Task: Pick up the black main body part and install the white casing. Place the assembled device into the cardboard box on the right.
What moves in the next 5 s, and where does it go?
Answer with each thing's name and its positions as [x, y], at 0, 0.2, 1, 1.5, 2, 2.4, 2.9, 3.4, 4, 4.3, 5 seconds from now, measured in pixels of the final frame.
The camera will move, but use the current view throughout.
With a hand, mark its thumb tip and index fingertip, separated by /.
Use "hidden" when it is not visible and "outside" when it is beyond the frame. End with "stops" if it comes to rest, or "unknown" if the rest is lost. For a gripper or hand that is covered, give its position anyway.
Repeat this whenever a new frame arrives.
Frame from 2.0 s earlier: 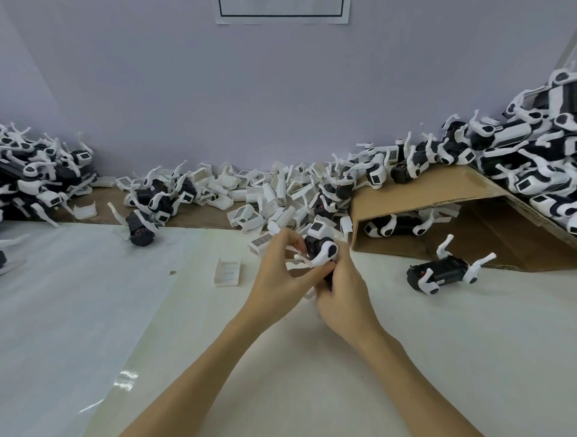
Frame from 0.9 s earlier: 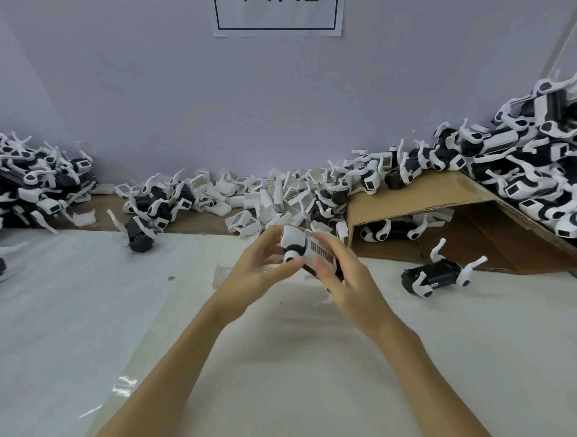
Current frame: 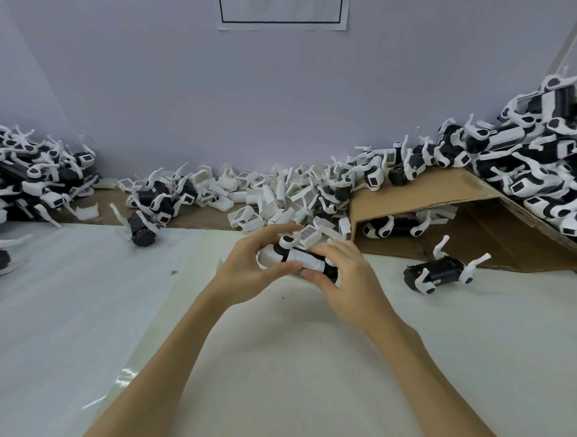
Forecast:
black and white robot dog: [302, 258] [295, 268] [281, 264] [503, 80] hidden hidden hidden hidden hidden hidden hidden
black robot dog body with white legs: [142, 229] [142, 229] [142, 229] [142, 229] [142, 229] [163, 223] [188, 216] [307, 258] [303, 250] stops
left hand: [299, 263]/[298, 229] [299, 243]/[299, 238] [249, 220]/[272, 245] [219, 210]/[250, 231] [235, 227]/[237, 232] [183, 224]/[165, 210] [207, 223]/[200, 223] [300, 259]/[296, 222] [279, 238]/[281, 241] [252, 219]/[289, 229] [281, 238]/[286, 231]
right hand: [304, 267]/[308, 248] [306, 264]/[300, 260] [276, 293]/[293, 253] [502, 96]/[460, 111] [304, 253]/[292, 257] [303, 259]/[289, 262] [302, 260]/[288, 262] [333, 243]/[316, 244] [319, 248]/[319, 236] [315, 257]/[323, 221] [317, 249]/[311, 244]

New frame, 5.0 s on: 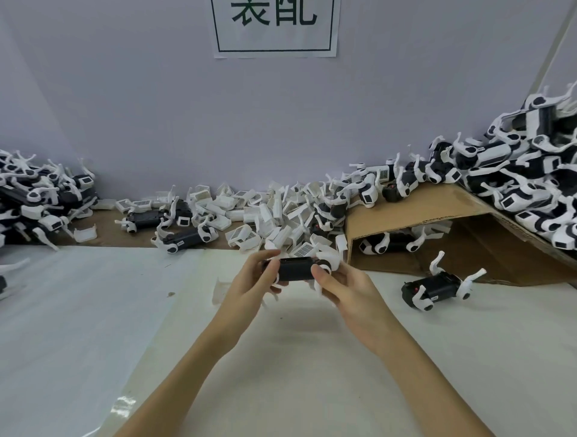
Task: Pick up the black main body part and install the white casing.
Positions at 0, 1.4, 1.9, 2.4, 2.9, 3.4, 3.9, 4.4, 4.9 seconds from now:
black robot dog body with white legs: [298, 268] [290, 276] [281, 282] [193, 268] [197, 269] [212, 274] [259, 292] [268, 296] [277, 304]
white casing with grille: [221, 292] [221, 292] [221, 292] [221, 292] [248, 317] [296, 279] [300, 265] [269, 287] [278, 302]
left hand: [277, 259]/[283, 251] [241, 239]/[278, 263] [216, 236]/[269, 251] [122, 244]/[170, 264] [128, 248]/[169, 266] [151, 245]/[185, 268] [217, 247]/[241, 277] [250, 250]/[259, 271] [280, 277]/[277, 254]
right hand: [313, 269]/[308, 263] [293, 290]/[300, 256] [285, 295]/[295, 253] [244, 324]/[255, 271] [241, 315]/[248, 310] [309, 277]/[307, 256] [311, 266]/[301, 254] [273, 298]/[279, 278] [286, 300]/[281, 303]

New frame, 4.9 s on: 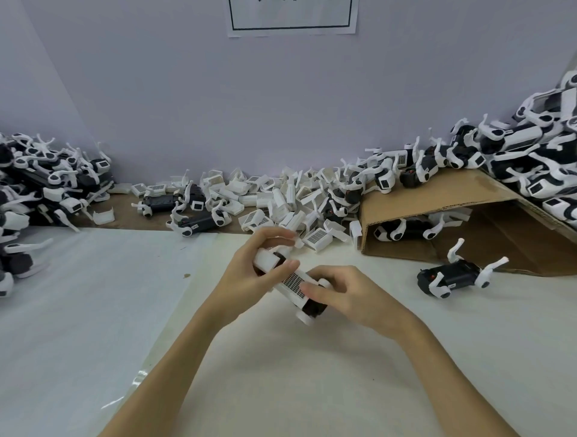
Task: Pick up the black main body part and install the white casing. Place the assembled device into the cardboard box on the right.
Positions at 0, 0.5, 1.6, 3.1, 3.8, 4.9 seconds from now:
black robot dog body with white legs: [293, 286] [305, 260] [306, 271] [338, 209] hidden hidden
white casing with grille: [294, 284] [308, 264] [312, 274] hidden hidden hidden
black robot dog body with white legs: [198, 223] [198, 223] [198, 223] [198, 223] [198, 223] [309, 232]
left hand: [295, 260]/[291, 237] [300, 272]/[294, 247] [303, 280]/[298, 251] [255, 228]/[269, 218] [245, 255]/[231, 240] [295, 248]/[295, 219]
right hand: [300, 283]/[296, 286] [311, 275]/[312, 251] [304, 282]/[306, 268] [356, 206]/[341, 236] [337, 247]/[318, 249] [320, 262]/[338, 219]

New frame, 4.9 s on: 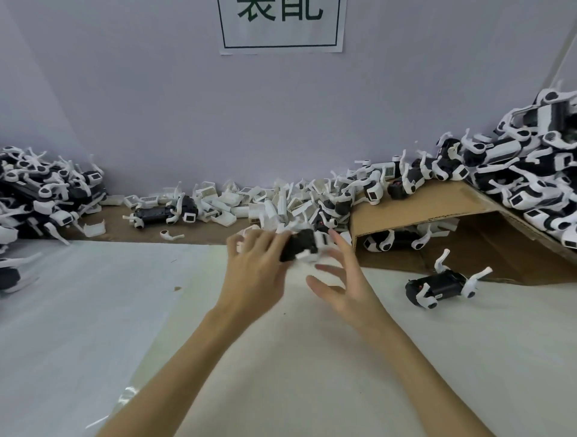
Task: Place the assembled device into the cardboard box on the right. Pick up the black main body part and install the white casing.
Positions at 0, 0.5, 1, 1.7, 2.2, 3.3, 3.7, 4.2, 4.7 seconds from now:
black robot dog body with white legs: [298, 245] [311, 270] [309, 271] [305, 270] [300, 266] [309, 278] [299, 267] [254, 287] [223, 277]
left hand: [284, 260]/[285, 232] [307, 283]/[279, 226] [300, 275]/[291, 258] [289, 260]/[293, 250] [271, 248]/[297, 258] [269, 249]/[293, 246] [295, 277]/[289, 246] [190, 234]/[245, 266] [165, 234]/[217, 259]
right hand: [308, 275]/[327, 232] [321, 275]/[329, 252] [324, 271]/[322, 260] [322, 270]/[331, 240] [335, 254]/[317, 251] [301, 289]/[304, 258] [312, 293]/[320, 244] [261, 327]/[282, 268] [281, 283]/[277, 269]

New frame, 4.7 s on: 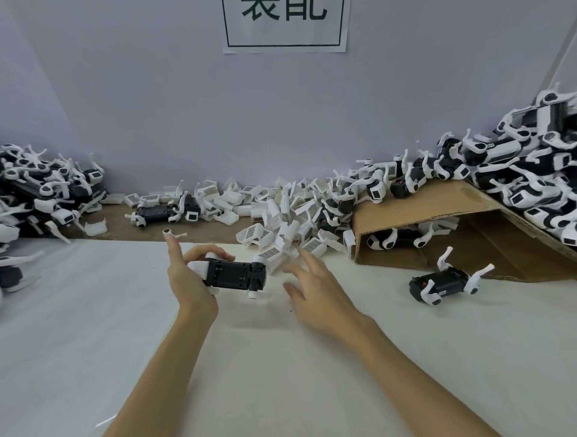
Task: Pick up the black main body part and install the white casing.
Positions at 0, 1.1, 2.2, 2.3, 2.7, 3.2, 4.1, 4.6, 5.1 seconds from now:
black robot dog body with white legs: [231, 275] [300, 280] [318, 303] [321, 307] [322, 282] [319, 281] stops
white casing with grille: hidden [340, 257] [324, 298] [327, 306] [325, 290] stops
left hand: [173, 232]/[224, 257] [287, 259]/[280, 262] [321, 287]/[317, 260] [325, 302]/[325, 265] [320, 296]/[311, 268] [317, 292]/[310, 271] [314, 290]/[307, 272] stops
right hand: [287, 281]/[283, 267] [346, 264]/[344, 252] [324, 289]/[316, 281] [322, 305]/[315, 284] [316, 300]/[320, 269] [324, 293]/[320, 272] [326, 294]/[320, 273] [328, 290]/[320, 267] [321, 294]/[317, 272]

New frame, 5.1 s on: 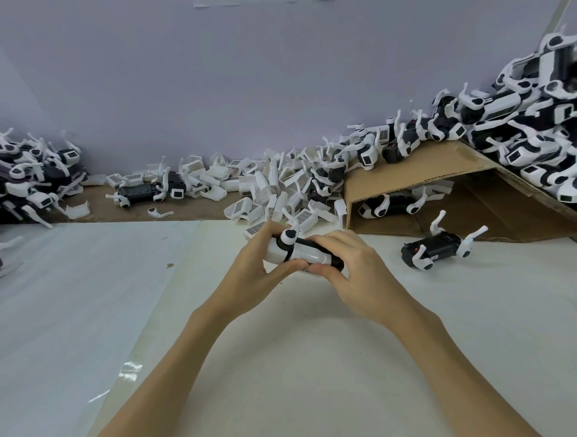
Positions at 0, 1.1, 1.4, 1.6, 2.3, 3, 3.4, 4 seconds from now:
black robot dog body with white legs: [305, 252] [309, 260] [301, 245] [308, 237] [297, 248] [308, 250] [306, 248] [326, 206]
white casing with grille: [310, 257] [316, 265] [305, 245] [315, 239] [310, 252] [315, 244] [316, 247] hidden
left hand: [304, 258]/[295, 239] [310, 272]/[303, 247] [300, 247]/[290, 229] [309, 254]/[284, 209] [307, 239]/[287, 240] [302, 235]/[308, 228] [304, 243]/[303, 232] [250, 209]/[275, 211]
right hand: [309, 265]/[306, 243] [308, 280]/[313, 256] [306, 272]/[308, 228] [314, 257]/[314, 225] [301, 267]/[304, 233] [321, 263]/[313, 220] [305, 264]/[305, 222] [344, 194]/[329, 219]

